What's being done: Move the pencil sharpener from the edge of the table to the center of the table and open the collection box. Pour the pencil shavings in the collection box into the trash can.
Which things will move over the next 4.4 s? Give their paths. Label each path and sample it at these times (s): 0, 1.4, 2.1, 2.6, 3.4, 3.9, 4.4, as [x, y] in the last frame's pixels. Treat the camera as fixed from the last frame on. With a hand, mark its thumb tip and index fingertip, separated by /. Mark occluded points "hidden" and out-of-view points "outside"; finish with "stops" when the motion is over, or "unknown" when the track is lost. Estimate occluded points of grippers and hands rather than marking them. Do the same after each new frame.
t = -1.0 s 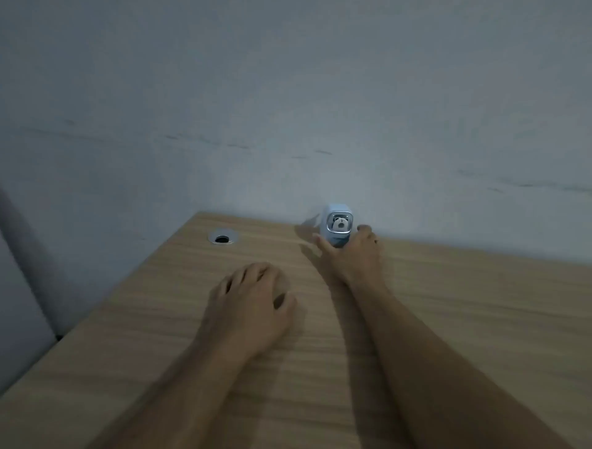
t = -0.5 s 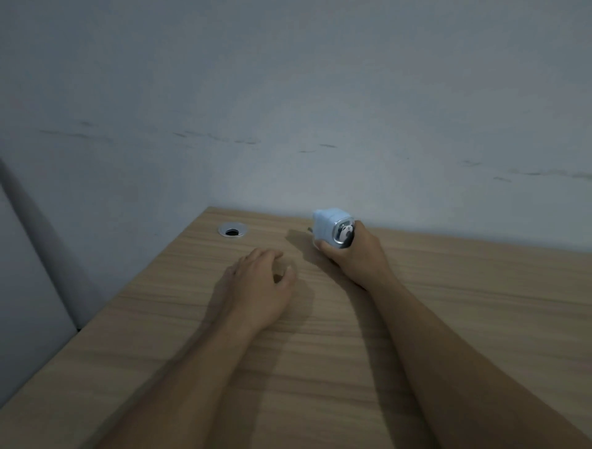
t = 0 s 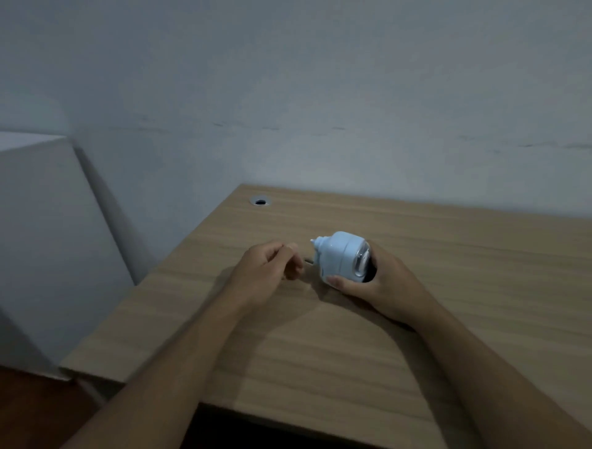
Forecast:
light blue pencil sharpener: [343, 257] [349, 308] stops
translucent blue shavings collection box: hidden [303, 323] [199, 344] outside outside outside outside
left hand: [290, 246]/[299, 266] [290, 340]/[292, 303] [172, 373]/[182, 307] outside outside outside outside
right hand: [330, 281]/[338, 246] [341, 342]/[339, 286] [320, 362]/[355, 234] outside/[1, 346] outside outside outside

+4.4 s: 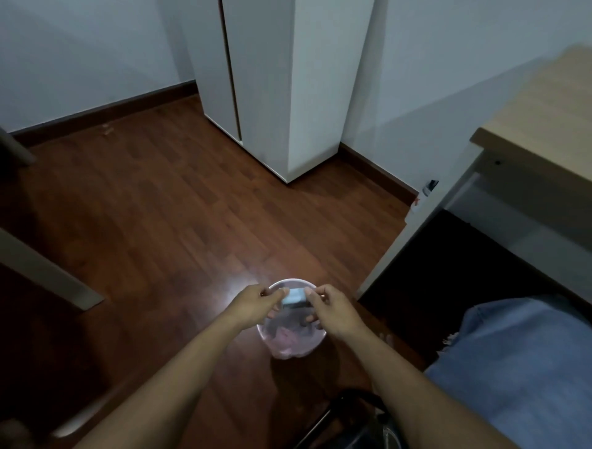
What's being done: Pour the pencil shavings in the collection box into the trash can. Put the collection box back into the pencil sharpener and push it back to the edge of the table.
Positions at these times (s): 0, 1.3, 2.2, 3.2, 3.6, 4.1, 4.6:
translucent blue shavings collection box: [294, 296] [309, 271] [463, 109] outside outside outside hidden
left hand: [288, 290]/[280, 304] [305, 282]/[301, 264] [451, 112]/[441, 95] outside outside outside outside
right hand: [307, 288]/[309, 298] [341, 266]/[323, 280] outside/[547, 83] outside outside outside outside

